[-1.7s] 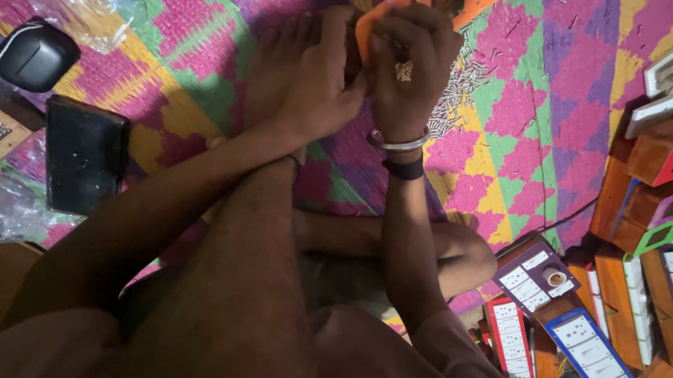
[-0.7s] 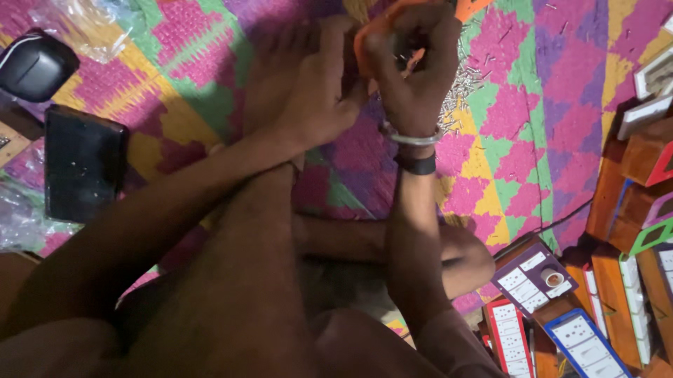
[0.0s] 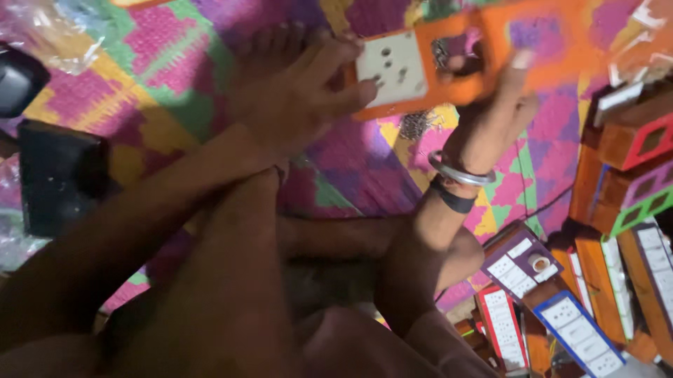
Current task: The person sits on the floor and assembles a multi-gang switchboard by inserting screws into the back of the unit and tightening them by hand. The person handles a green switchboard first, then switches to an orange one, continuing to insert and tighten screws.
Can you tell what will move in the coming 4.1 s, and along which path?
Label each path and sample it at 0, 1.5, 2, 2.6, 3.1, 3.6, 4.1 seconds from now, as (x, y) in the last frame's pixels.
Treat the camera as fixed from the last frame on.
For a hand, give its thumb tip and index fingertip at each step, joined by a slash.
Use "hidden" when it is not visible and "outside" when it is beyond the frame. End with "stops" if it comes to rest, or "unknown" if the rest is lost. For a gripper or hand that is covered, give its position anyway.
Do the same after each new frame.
orange switchboard faceplate with socket: (463, 58) (432, 132) (412, 159) (434, 74) (441, 84) (434, 91) (437, 91)
white switch module: hidden hidden hidden (520, 78) (408, 87) (420, 107) (412, 86)
left hand: (345, 95)/(361, 88) (352, 137)/(377, 76) (344, 127)/(339, 100) (368, 104)/(383, 25) (346, 96)/(381, 32) (335, 100)/(392, 36) (347, 101)/(386, 36)

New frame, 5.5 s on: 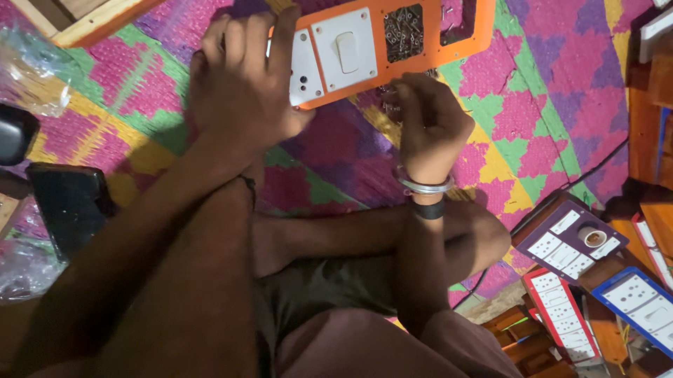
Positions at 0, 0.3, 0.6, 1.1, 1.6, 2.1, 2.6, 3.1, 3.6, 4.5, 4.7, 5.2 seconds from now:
orange switchboard faceplate with socket: (383, 44) (388, 46) (391, 48) (396, 39) (397, 42) (398, 46) (398, 46) (401, 41) (381, 41) (380, 36) (382, 41) (388, 41)
white switch module: (345, 49) (353, 53) (360, 54) (362, 46) (362, 49) (363, 52) (366, 52) (367, 47) (341, 43) (340, 38) (349, 43) (356, 44)
small metal screw: hidden (386, 87) (381, 79) (386, 71) (386, 73) (388, 77) (387, 79) (380, 66) (372, 51) (371, 51) (374, 59) (377, 66)
small metal screw: hidden hidden hidden hidden hidden hidden hidden hidden hidden hidden (354, 87) (339, 79)
left hand: (300, 92)/(283, 19) (306, 99)/(292, 9) (313, 98)/(297, 13) (311, 95)/(299, 7) (311, 97)/(302, 2) (316, 97)/(302, 5) (320, 98)/outside (319, 101)/(296, 7) (304, 99)/(269, 22) (298, 98)/(266, 22) (299, 97)/(276, 21) (290, 88)/(284, 15)
right hand: (405, 92)/(407, 81) (394, 90)/(393, 78) (390, 85)/(387, 78) (392, 73)/(396, 70) (392, 73)/(393, 70) (396, 78)/(395, 75) (394, 80)/(394, 79) (398, 67)/(421, 78) (380, 79)/(397, 66) (398, 71)/(404, 66) (371, 89)/(375, 84) (345, 79)/(349, 83)

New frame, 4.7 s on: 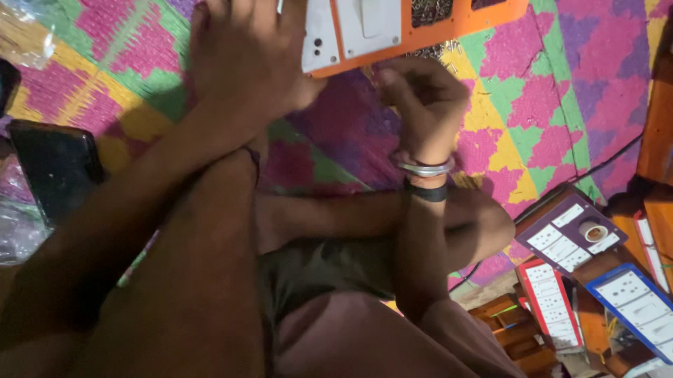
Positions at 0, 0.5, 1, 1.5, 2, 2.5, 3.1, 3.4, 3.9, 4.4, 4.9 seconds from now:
orange switchboard faceplate with socket: (406, 21) (413, 21) (414, 23) (377, 24) (394, 26) (397, 14) (406, 33) (407, 40) (409, 55) (399, 22) (398, 22)
white switch module: (370, 21) (378, 23) (371, 22) (353, 11) (359, 19) (355, 12) (372, 38) (375, 44) (375, 59) (358, 16) (356, 17)
small metal screw: (395, 40) (399, 49) (400, 44) (387, 13) (391, 26) (389, 25) (389, 66) (389, 72) (390, 86) (392, 26) (388, 29)
small metal screw: (372, 69) (356, 60) (348, 50) (340, 38) (344, 46) (342, 44) (348, 70) (349, 74) (350, 86) (343, 45) (342, 48)
small metal screw: hidden hidden hidden hidden hidden hidden (413, 44) (421, 29) hidden hidden hidden
left hand: (312, 78)/outside (303, 67)/outside (310, 72)/outside (313, 64)/outside (315, 69)/outside (316, 62)/outside (315, 77)/outside (305, 75)/outside (301, 75)/(329, 3) (311, 65)/outside (320, 62)/outside
right hand: (390, 73)/(394, 68) (363, 60)/(366, 65) (356, 48)/(372, 37) (406, 59)/(414, 52) (406, 63)/(411, 58) (412, 53)/(415, 48) (430, 45)/(421, 33) (436, 26)/(426, 23) (414, 15)/(428, 29) (431, 51)/(439, 38) (420, 50)/(424, 44)

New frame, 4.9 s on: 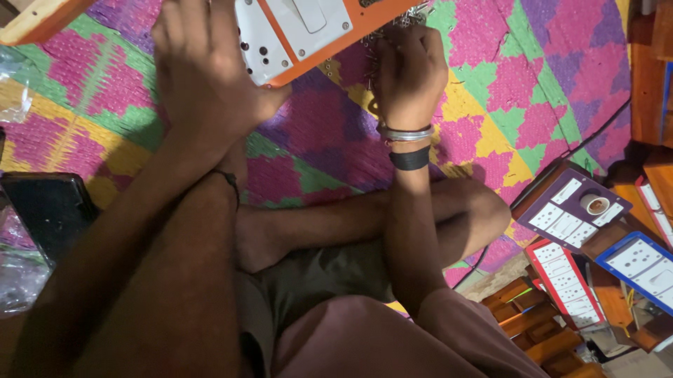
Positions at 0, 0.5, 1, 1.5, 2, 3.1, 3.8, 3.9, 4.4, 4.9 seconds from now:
orange switchboard faceplate with socket: (355, 16) (362, 16) (377, 39) (353, 50) (359, 82) (340, 75) (348, 26) (343, 48) (350, 9) outside
white switch module: (310, 19) (326, 30) (333, 49) (322, 69) (310, 89) (287, 75) (296, 45) (302, 65) (316, 27) outside
small metal screw: (346, 25) (354, 54) hidden hidden hidden hidden hidden hidden hidden hidden
small metal screw: (302, 53) (313, 71) (322, 81) hidden hidden hidden hidden hidden hidden hidden
left hand: (284, 70)/outside (288, 86)/outside (272, 83)/outside (239, 61)/outside (243, 95)/(268, 13) (232, 32)/(251, 13) (304, 105)/(241, 7) (307, 127)/(256, 4) (308, 117)/(351, 45) (249, 74)/outside
right hand: (390, 39)/(392, 32) (462, 31)/(469, 24) (340, 34)/(342, 25) (311, 32)/outside (294, 65)/(300, 33) (303, 80)/(307, 52) (385, 33)/(350, 48) (408, 31)/(379, 35) (401, 10)/(369, 26) (438, 1)/(417, 11)

